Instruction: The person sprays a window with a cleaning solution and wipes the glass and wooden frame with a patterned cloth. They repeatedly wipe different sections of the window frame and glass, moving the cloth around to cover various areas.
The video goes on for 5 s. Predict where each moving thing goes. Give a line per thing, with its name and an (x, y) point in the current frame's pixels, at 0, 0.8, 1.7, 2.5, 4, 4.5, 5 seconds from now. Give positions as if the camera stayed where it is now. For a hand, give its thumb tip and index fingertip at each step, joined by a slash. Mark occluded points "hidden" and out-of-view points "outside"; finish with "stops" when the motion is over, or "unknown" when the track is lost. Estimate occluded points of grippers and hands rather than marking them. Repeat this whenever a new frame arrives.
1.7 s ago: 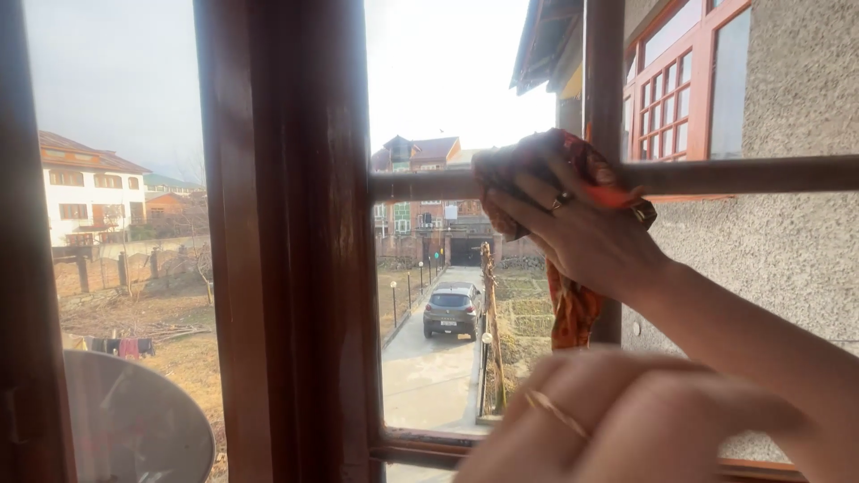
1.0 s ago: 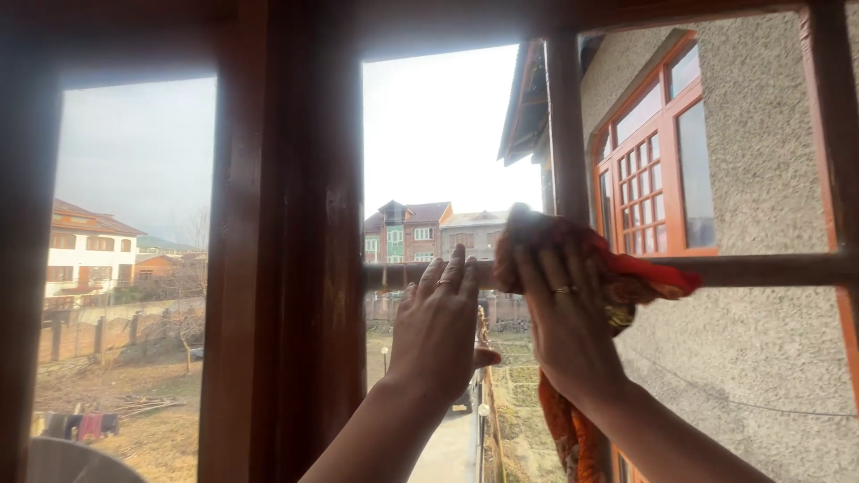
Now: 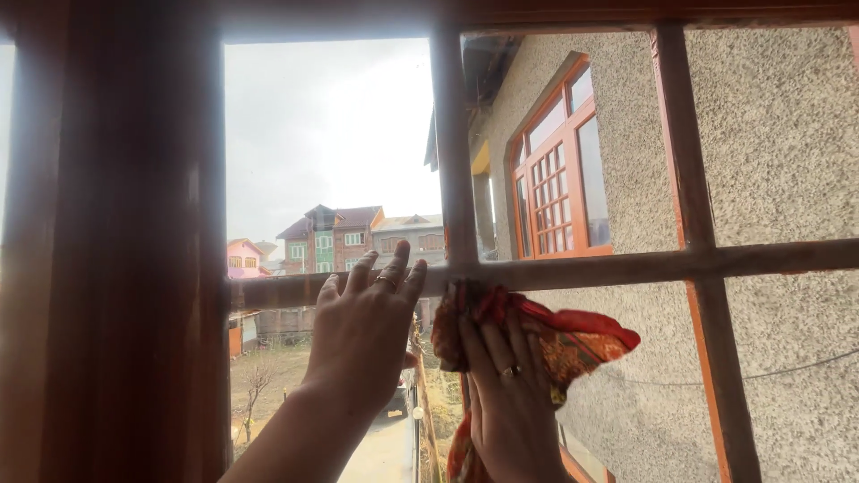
orange-red patterned cloth: (537, 342) (569, 329) (557, 184) (420, 145) (346, 75) (477, 121) (387, 66)
left hand: (407, 363)/(423, 260) (389, 355)/(412, 259) (394, 308)/(422, 266) (438, 300)/(436, 268) unknown
right hand: (474, 368)/(470, 320) (531, 355)/(527, 305) (522, 168)/(511, 138) (378, 123)/(353, 56) (304, 67)/(284, 32) (490, 47)/(500, 62) (311, 50)/(308, 27)

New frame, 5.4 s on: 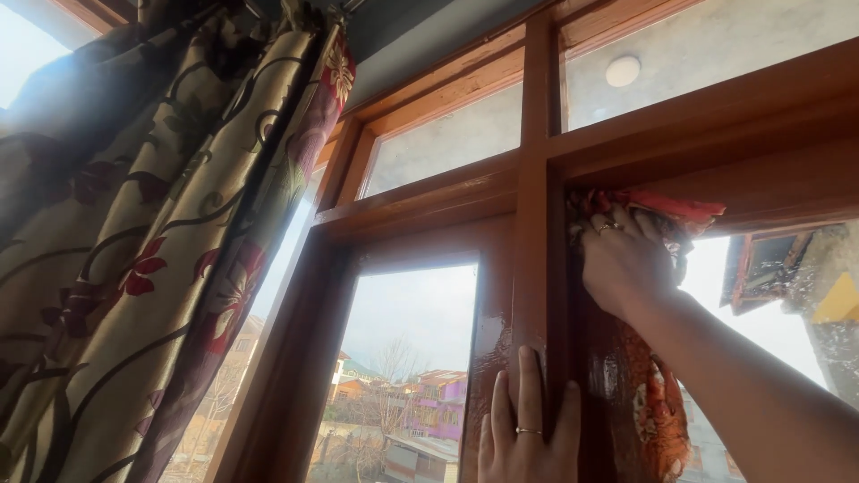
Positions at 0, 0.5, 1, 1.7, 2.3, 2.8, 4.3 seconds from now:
orange-red patterned cloth: (651, 262) (675, 278) (722, 408) outside outside (749, 365) (774, 467)
left hand: (563, 400)/(573, 382) (583, 446)/(584, 406) (589, 460)/(587, 376) (585, 449)/(581, 374) (584, 457)/(587, 378) (592, 473)/(592, 386) outside/(577, 397)
right hand: (606, 256)/(589, 239) (595, 248)/(595, 233) (626, 377)/(620, 374) (626, 439)/(603, 373) outside/(614, 409) (643, 354)/(629, 304) (640, 434)/(642, 388)

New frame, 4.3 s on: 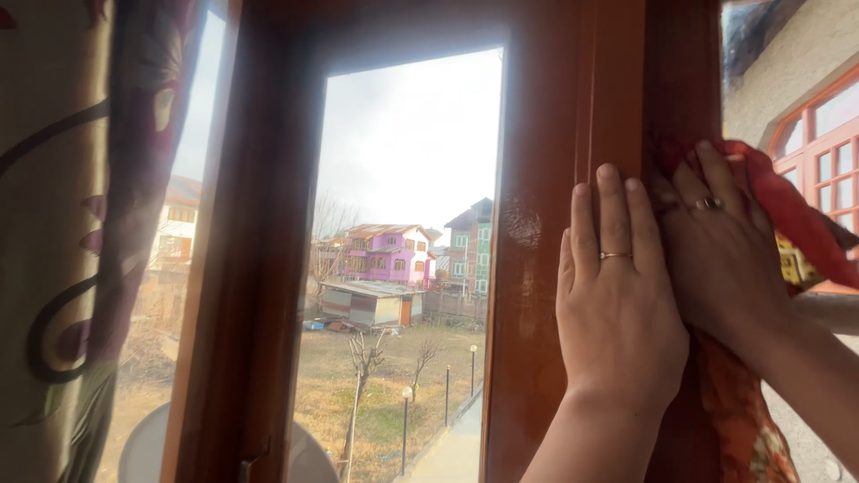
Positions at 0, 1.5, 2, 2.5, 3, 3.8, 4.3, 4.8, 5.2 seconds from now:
orange-red patterned cloth: (765, 235) outside (833, 98) outside outside outside outside outside outside
right hand: (649, 224)/(650, 187) outside outside (821, 26)/outside outside outside outside unknown

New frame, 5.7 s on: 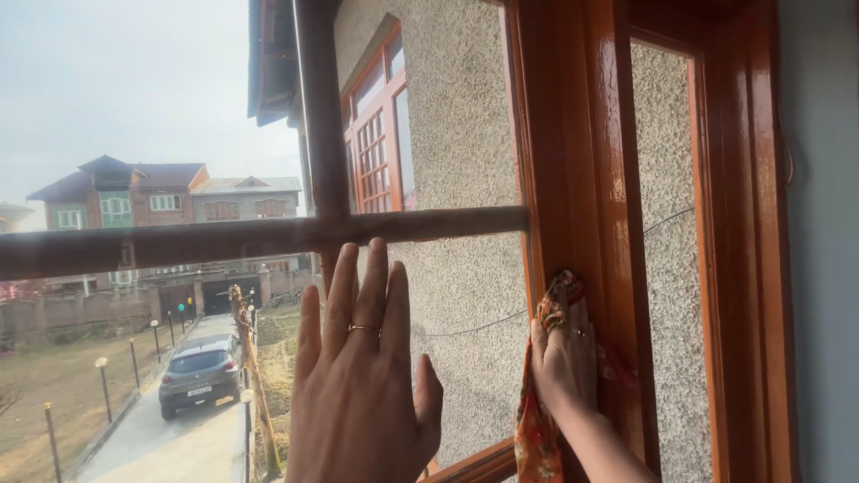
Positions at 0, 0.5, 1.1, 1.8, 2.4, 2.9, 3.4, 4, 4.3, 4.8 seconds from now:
orange-red patterned cloth: (548, 376) (544, 462) (390, 292) (318, 299) (399, 343) outside outside (200, 432) (295, 319) (172, 164)
left hand: (428, 364)/(395, 265) (405, 422)/(375, 315) (203, 442)/(142, 321) outside outside outside outside (32, 455)/(42, 405) (162, 442)/(169, 398) outside
right hand: (536, 320)/(555, 297) (548, 399)/(565, 363) (299, 298)/(314, 229) (189, 319)/(217, 238) (376, 331)/(365, 287) outside outside (219, 281)/(223, 257) (186, 296)/(212, 214) outside

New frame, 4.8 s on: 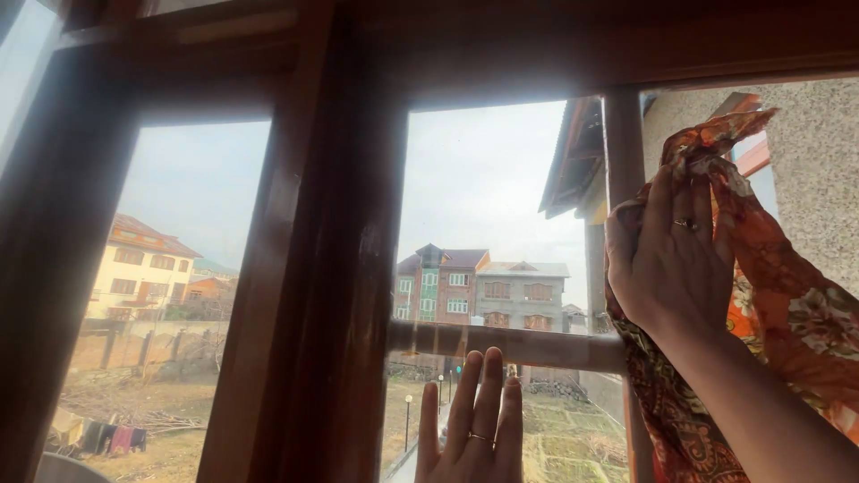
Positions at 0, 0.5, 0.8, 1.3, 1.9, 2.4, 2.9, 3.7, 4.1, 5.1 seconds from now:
orange-red patterned cloth: (745, 288) (579, 241) (523, 234) (510, 223) (518, 329) outside outside outside outside outside
left hand: (515, 420)/(515, 381) (357, 375)/(371, 343) (317, 371)/(331, 338) (314, 375)/(331, 341) (312, 414)/(332, 347) (371, 454)/(362, 386) outside/(378, 431) outside/(551, 460) outside/(449, 440) outside/(378, 479)
right hand: (619, 222)/(670, 171) (481, 185)/(499, 126) (436, 183)/(426, 133) (425, 207)/(416, 154) (425, 278)/(422, 233) outside unknown

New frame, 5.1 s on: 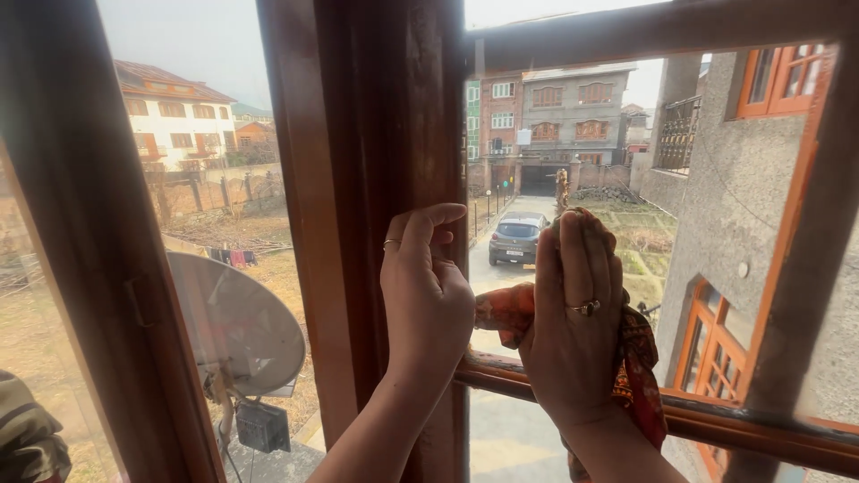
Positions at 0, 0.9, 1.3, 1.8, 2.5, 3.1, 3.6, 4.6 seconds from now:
orange-red patterned cloth: (611, 335) (612, 382) (780, 462) outside (835, 349) (542, 344) (694, 319) (599, 329)
left hand: (432, 277)/(464, 216) (443, 298)/(481, 234) (501, 295)/(551, 224) outside (568, 237)/(616, 152) (469, 256)/(514, 183) (499, 230)/(509, 189) (510, 246)/(530, 203)
right hand: (533, 282)/(547, 236) (534, 387)/(488, 377) (739, 435)/(683, 435) outside (837, 354)/(850, 300) (526, 342)/(536, 305) (648, 224)/(676, 223) (531, 345)/(492, 317)

